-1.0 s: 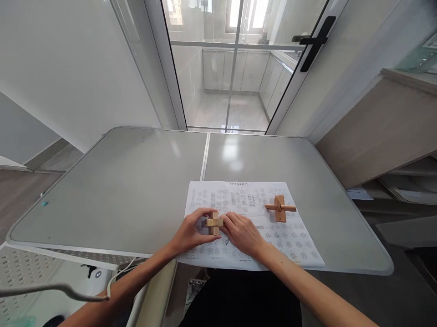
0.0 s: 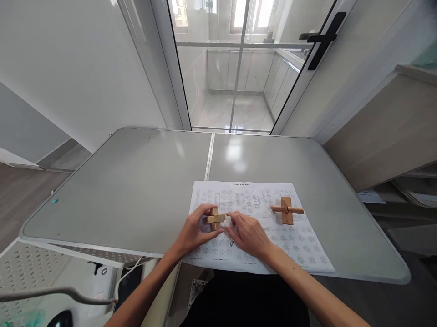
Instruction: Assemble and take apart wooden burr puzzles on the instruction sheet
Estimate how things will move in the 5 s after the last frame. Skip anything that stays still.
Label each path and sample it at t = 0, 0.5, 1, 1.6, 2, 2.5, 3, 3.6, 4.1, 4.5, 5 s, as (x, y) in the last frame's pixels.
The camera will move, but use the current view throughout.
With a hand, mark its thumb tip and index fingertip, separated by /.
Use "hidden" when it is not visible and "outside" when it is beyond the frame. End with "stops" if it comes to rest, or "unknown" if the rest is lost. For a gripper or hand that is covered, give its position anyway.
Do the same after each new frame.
light wooden notched puzzle piece: (215, 221) (215, 223) (218, 229) (219, 232) (219, 226) (219, 228) (217, 225) (219, 229) (219, 232) (218, 227) (221, 220)
light wooden notched puzzle piece: (215, 219) (216, 221) (218, 224) (222, 225) (221, 222) (227, 223) (238, 212) (233, 213) stops
light wooden notched puzzle piece: (214, 216) (214, 219) (218, 222) (219, 223) (221, 219) (220, 219) (220, 217) (222, 220) (219, 221) (231, 220) (246, 216)
left hand: (221, 231)/(218, 209) (221, 232)/(219, 210) (224, 241)/(222, 217) (225, 243)/(225, 215) (222, 236)/(221, 210) (224, 237)/(222, 212) (223, 233)/(220, 210) (225, 239)/(224, 214) (224, 240)/(225, 219) (224, 233)/(223, 213) (228, 231)/(225, 211)
right hand: (228, 226)/(227, 218) (222, 225)/(227, 230) (227, 226)/(226, 227) (228, 227)/(228, 225) (226, 229)/(223, 226) (233, 230)/(229, 226) (244, 223)/(243, 220) (233, 228)/(232, 217) (227, 228)/(226, 228) (239, 227)/(238, 227) (251, 221)/(250, 220)

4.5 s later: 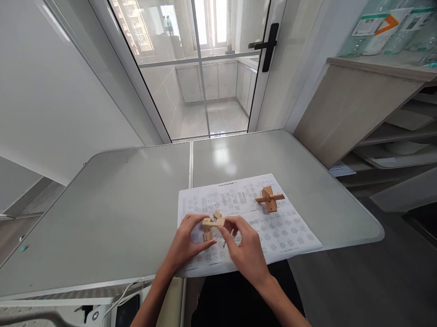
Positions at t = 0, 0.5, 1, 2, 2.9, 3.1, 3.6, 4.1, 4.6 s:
light wooden notched puzzle piece: (208, 234) (210, 226) (213, 222) (182, 206) stops
light wooden notched puzzle piece: (218, 215) (218, 215) (219, 219) (186, 202) stops
light wooden notched puzzle piece: (214, 223) (232, 215) (224, 217) (191, 199) stops
dark wooden slotted puzzle piece: (268, 197) (268, 197) (268, 197) (268, 197) (268, 197) (268, 197) (268, 197) (264, 195) (237, 204)
dark wooden slotted puzzle piece: (270, 198) (270, 198) (270, 198) (270, 198) (270, 198) (270, 198) (270, 198) (266, 196) (240, 205)
dark wooden slotted puzzle piece: (270, 201) (270, 201) (270, 201) (270, 201) (270, 201) (270, 201) (270, 201) (266, 200) (239, 209)
left hand: (214, 239)/(210, 218) (218, 235)/(212, 216) (227, 227)/(220, 209) (193, 212)/(179, 201) (198, 233)/(185, 244) (198, 234)/(187, 243) (199, 232)/(189, 242) stops
right hand: (223, 227)/(222, 228) (237, 220)/(237, 219) (235, 223)/(230, 226) (235, 224)/(231, 228) (235, 224)/(231, 228) (235, 223)/(231, 227) (257, 209)/(250, 214) (270, 201)/(264, 205) (245, 208)/(236, 222)

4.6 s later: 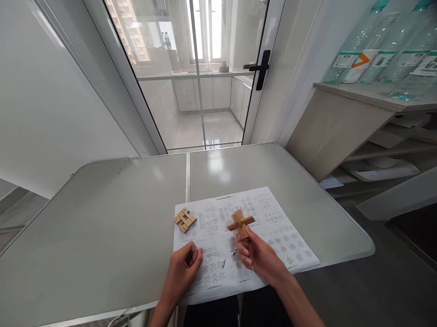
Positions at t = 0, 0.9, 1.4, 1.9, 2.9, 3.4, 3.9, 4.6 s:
dark wooden slotted puzzle piece: (239, 222) (209, 241) (209, 241) (211, 254) (206, 254) (205, 258) (208, 260) (212, 259)
dark wooden slotted puzzle piece: (242, 223) (213, 240) (212, 241) (214, 248) (205, 260) (204, 262) (205, 263) (208, 264)
dark wooden slotted puzzle piece: (241, 226) (212, 244) (212, 244) (213, 250) (204, 258) (202, 262) stops
left hand: (202, 250)/(192, 264) (208, 253)/(205, 258) (202, 250)/(202, 251) (201, 255)/(203, 254) (206, 283)/(200, 232) (210, 287)/(205, 239) (215, 293)/(205, 241) (217, 296)/(207, 242)
right hand: (247, 227)/(239, 241) (219, 241)/(217, 267) (222, 240)/(208, 260) (230, 237)/(224, 262) (217, 257)/(225, 266) (215, 261)/(223, 272) (214, 257)/(214, 271) (213, 255)/(213, 270)

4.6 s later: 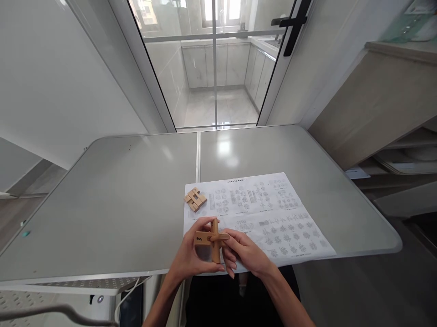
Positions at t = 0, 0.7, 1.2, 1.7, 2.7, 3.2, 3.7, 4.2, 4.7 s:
dark wooden slotted puzzle piece: (219, 237) (220, 232) (216, 239) (214, 242) (190, 217) (183, 221) stops
dark wooden slotted puzzle piece: (215, 242) (218, 234) (222, 224) (227, 221) (224, 224) (204, 252) (169, 234) (177, 231) (177, 228)
dark wooden slotted puzzle piece: (210, 239) (213, 231) (217, 223) (224, 216) (221, 218) (199, 247) (196, 234) (188, 223) (189, 219)
left hand: (224, 271)/(215, 221) (222, 262)/(216, 224) (216, 245)/(210, 243) (212, 244)/(207, 243) (187, 212)/(179, 204) (212, 287)/(199, 214) (181, 244)/(166, 219) (189, 239)/(170, 213) (167, 228)/(164, 219)
right hand: (222, 234)/(220, 247) (226, 230)/(215, 235) (228, 225)/(223, 237) (234, 221)/(233, 235) (233, 223)/(233, 237) (211, 244)/(214, 258) (203, 237)/(211, 251) (194, 225)/(199, 237) (237, 231)/(240, 243)

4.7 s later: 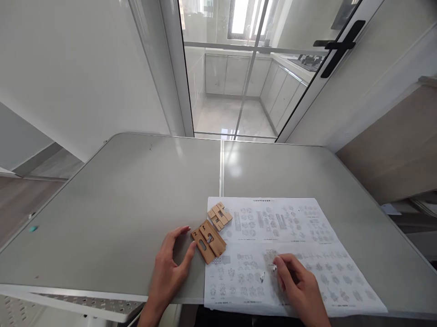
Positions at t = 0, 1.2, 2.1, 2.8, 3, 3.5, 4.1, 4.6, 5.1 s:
light wooden notched puzzle piece: (216, 220) (216, 220) (216, 220) (216, 220) (216, 220) (216, 220) (216, 220) (216, 213) (226, 212)
light wooden notched puzzle piece: (220, 216) (220, 216) (220, 216) (220, 216) (220, 216) (220, 216) (220, 216) (223, 210) (235, 211)
light wooden notched puzzle piece: (225, 213) (225, 213) (225, 213) (225, 213) (225, 213) (225, 213) (225, 213) (228, 207) (238, 209)
left hand: (193, 243)/(189, 231) (195, 244)/(192, 235) (198, 248)/(194, 237) (197, 244)/(192, 234) (198, 244)/(192, 234) (197, 242)/(190, 232) (229, 234)/(218, 212) (231, 218)/(220, 196) (241, 216)/(232, 195)
right hand: (276, 260)/(275, 274) (282, 266)/(279, 276) (292, 268)/(282, 273) (286, 263)/(279, 271) stops

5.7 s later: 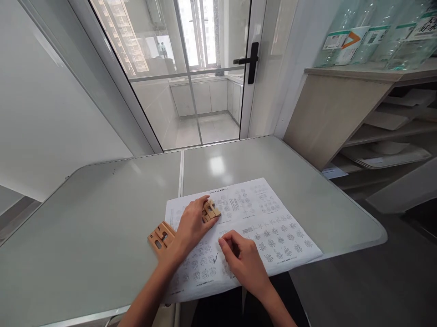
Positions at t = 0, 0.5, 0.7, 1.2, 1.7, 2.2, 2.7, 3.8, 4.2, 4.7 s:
light wooden notched puzzle piece: (206, 214) (212, 213) (208, 211) (202, 201) (197, 195) (198, 198) (198, 202) (200, 196) (197, 195) (199, 199)
light wooden notched puzzle piece: (215, 210) (222, 210) (224, 210) (218, 188) (213, 183) (205, 194) (203, 201) (204, 199) (205, 198) (200, 193)
left hand: (216, 217)/(211, 198) (218, 228)/(215, 206) (212, 224)/(213, 202) (207, 212)/(201, 191) (203, 202)/(195, 185) (202, 203)/(200, 188) (198, 205)/(205, 190) (206, 207)/(201, 189) (204, 204)/(199, 187) (205, 204)/(198, 187)
right hand: (221, 239)/(223, 252) (227, 226)/(226, 223) (230, 221)/(222, 200) (214, 198)/(217, 183) (209, 188)/(212, 178) (200, 202)/(203, 188) (198, 207)/(199, 196) (202, 195)/(203, 195) (205, 192)/(203, 191) (206, 191)/(202, 194)

